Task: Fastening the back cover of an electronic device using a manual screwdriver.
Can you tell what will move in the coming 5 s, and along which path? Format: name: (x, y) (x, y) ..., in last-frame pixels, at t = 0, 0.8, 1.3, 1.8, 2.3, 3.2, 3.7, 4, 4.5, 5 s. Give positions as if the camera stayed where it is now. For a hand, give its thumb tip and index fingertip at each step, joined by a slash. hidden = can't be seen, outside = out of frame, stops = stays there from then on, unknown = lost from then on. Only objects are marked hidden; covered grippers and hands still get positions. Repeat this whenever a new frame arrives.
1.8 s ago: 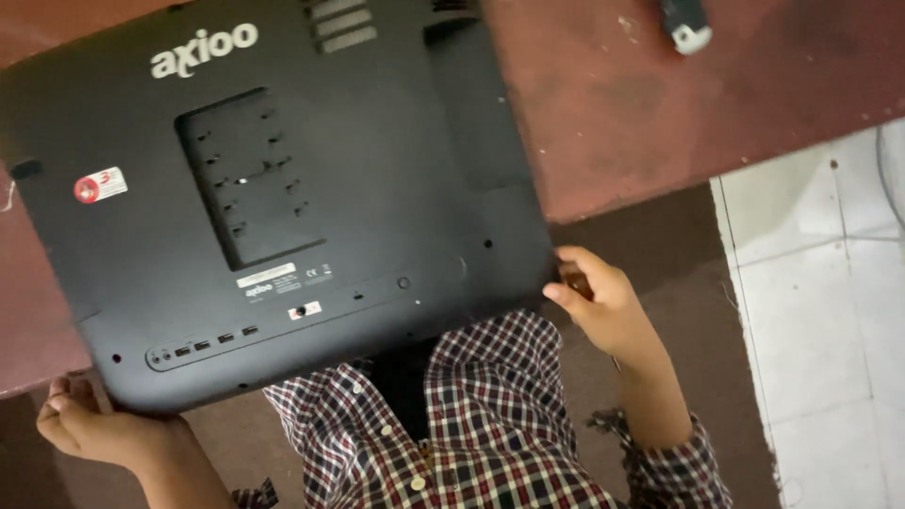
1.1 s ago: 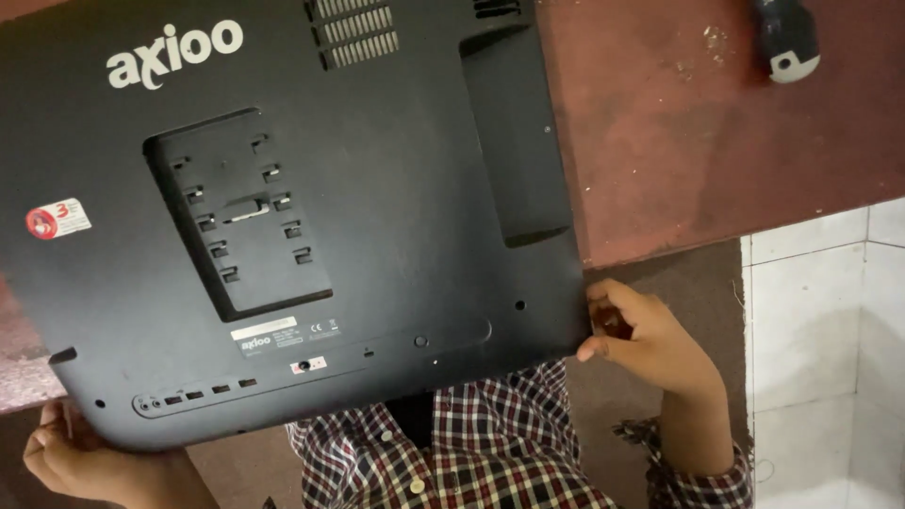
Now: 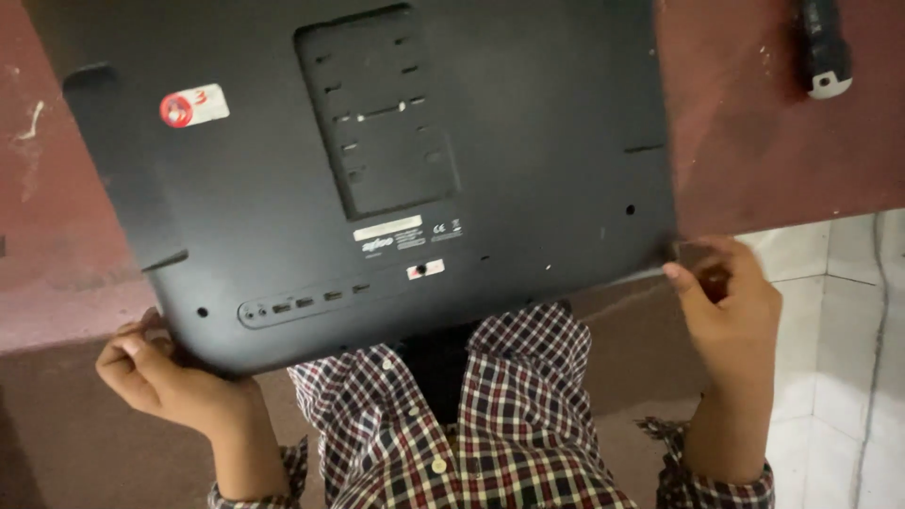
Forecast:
black Axioo all-in-one computer: (382, 141) (415, 133) (419, 145) (450, 154) stops
long screwdriver with orange handle: hidden hidden hidden hidden (656, 278) (543, 278) (638, 311) (666, 310) (575, 348) (742, 320)
left hand: (129, 343)/(145, 349) (149, 329)/(169, 317) (139, 339)/(167, 329) (150, 327)/(169, 324) (180, 327)/(190, 320) (191, 322)/(191, 323) (200, 344)/(205, 336) (228, 344)/(220, 343) (399, 391)/(398, 388) (291, 367)/(288, 345)
right hand: (675, 266)/(701, 238) (680, 261)/(688, 200) (671, 278)/(680, 224) unknown

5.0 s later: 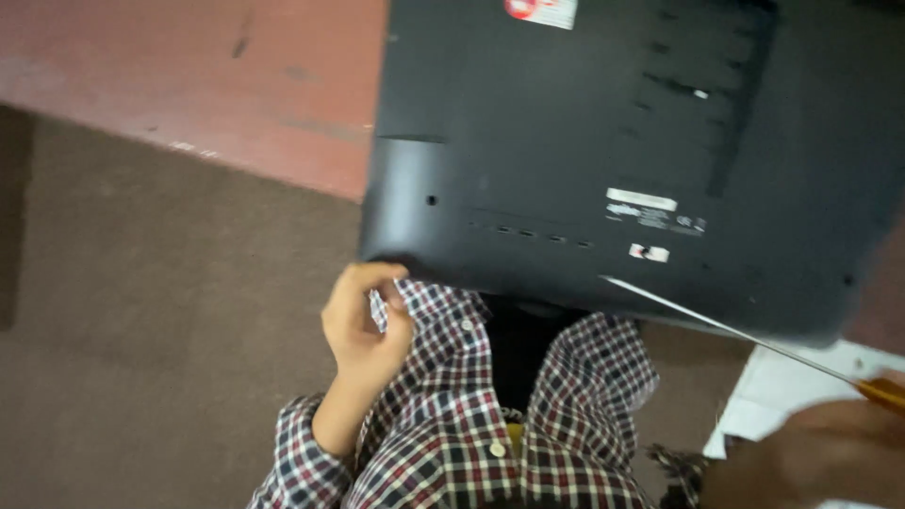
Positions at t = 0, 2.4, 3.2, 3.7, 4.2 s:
long screwdriver with orange handle: (863, 387) (497, 304) (244, 446) (302, 419) (282, 438)
left hand: (399, 294)/(404, 271) (283, 248)/(265, 221) (247, 279)/(228, 257) (236, 287)/(227, 270) (259, 359)/(277, 360)
right hand: outside (556, 368)/(580, 293) outside outside/(377, 434) outside/(348, 484)

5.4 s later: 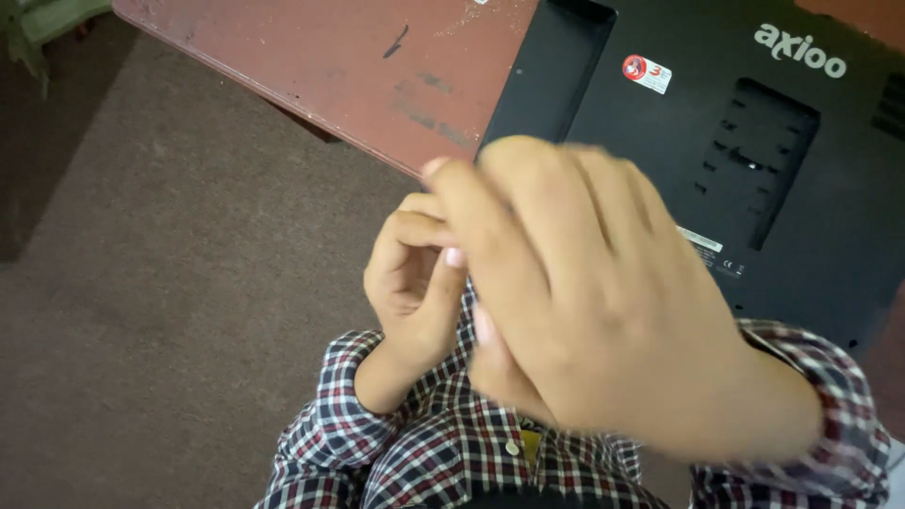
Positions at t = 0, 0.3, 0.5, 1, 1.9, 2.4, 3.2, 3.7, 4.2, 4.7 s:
long screwdriver with orange handle: hidden hidden (482, 289) hidden hidden (469, 302) (470, 313) (470, 321) (479, 369) (507, 346)
left hand: (453, 250)/(461, 241) (449, 247)/(460, 245) (446, 243)/(457, 243) (454, 253)/(464, 253) (461, 267)/(472, 271) (436, 291)/(452, 291) (439, 281)/(451, 282) (451, 272)/(463, 269) (457, 268)/(468, 271) (477, 250)/(486, 257)
right hand: (495, 284)/(459, 185) (470, 329)/(449, 314) (430, 399)/(548, 339) (468, 316)/(485, 294) (513, 431)/(432, 375) (455, 372)/(465, 193) (475, 364)/(439, 280) (414, 383)/(516, 293) (440, 431)/(528, 349) (472, 400)/(573, 344)

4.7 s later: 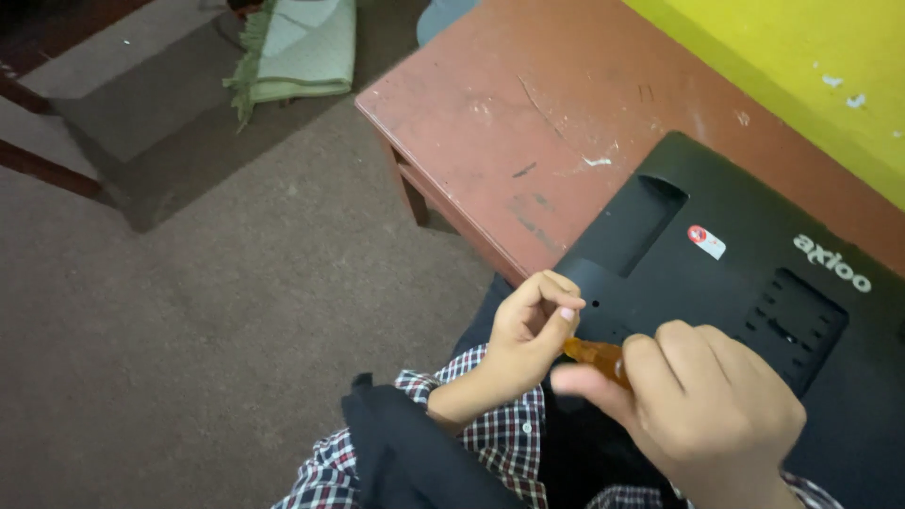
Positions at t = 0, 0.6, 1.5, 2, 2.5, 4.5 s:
long screwdriver with orange handle: (594, 355) (584, 344) (581, 346) (579, 347) (812, 494) (740, 477)
left hand: (570, 303)/(576, 309) (553, 308)/(560, 313) (572, 287)/(579, 291) (553, 274)/(553, 278) (480, 267)/(481, 263) (698, 436)/(703, 445)
right hand: (564, 380)/(640, 370) (550, 362)/(649, 384) (589, 337)/(603, 316) (548, 383)/(606, 362) outside outside/(817, 494)

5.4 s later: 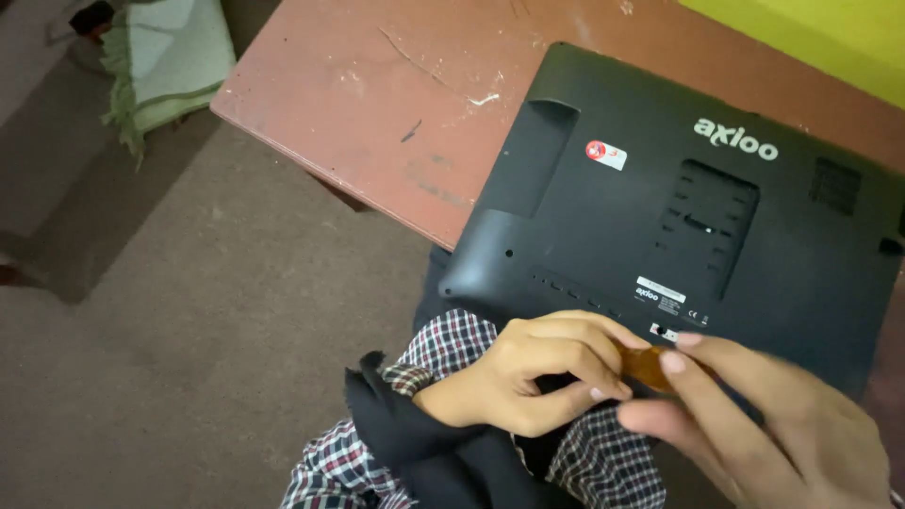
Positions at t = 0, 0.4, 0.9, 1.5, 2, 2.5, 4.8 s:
long screwdriver with orange handle: (643, 366) (651, 391) (653, 396) (652, 392) (651, 385) outside hidden
left hand: (606, 383)/(620, 395) (599, 405)/(605, 435) (610, 410)/(610, 438) (609, 410)/(612, 427) (603, 402)/(609, 406) (581, 339)/(585, 347) (536, 242)/(525, 242)
right hand: (630, 423)/(667, 351) (624, 451)/(751, 444) (640, 472)/(675, 394) (640, 458)/(722, 391) (639, 433)/(713, 378) outside unknown

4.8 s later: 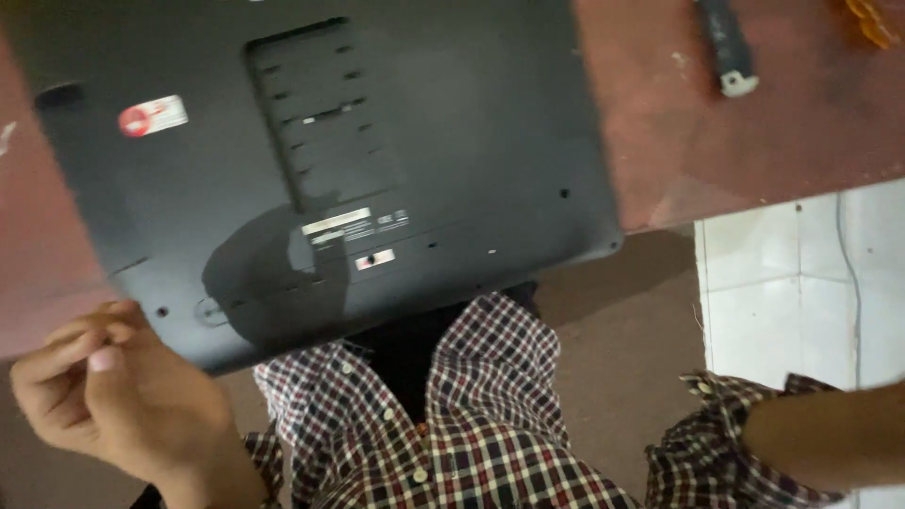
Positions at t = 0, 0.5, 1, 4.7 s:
long screwdriver with orange handle: hidden hidden (767, 329) (872, 189)
left hand: (108, 345)/(105, 349) (207, 308)/(199, 304) (209, 308)/(200, 309) (97, 325)/(89, 326)

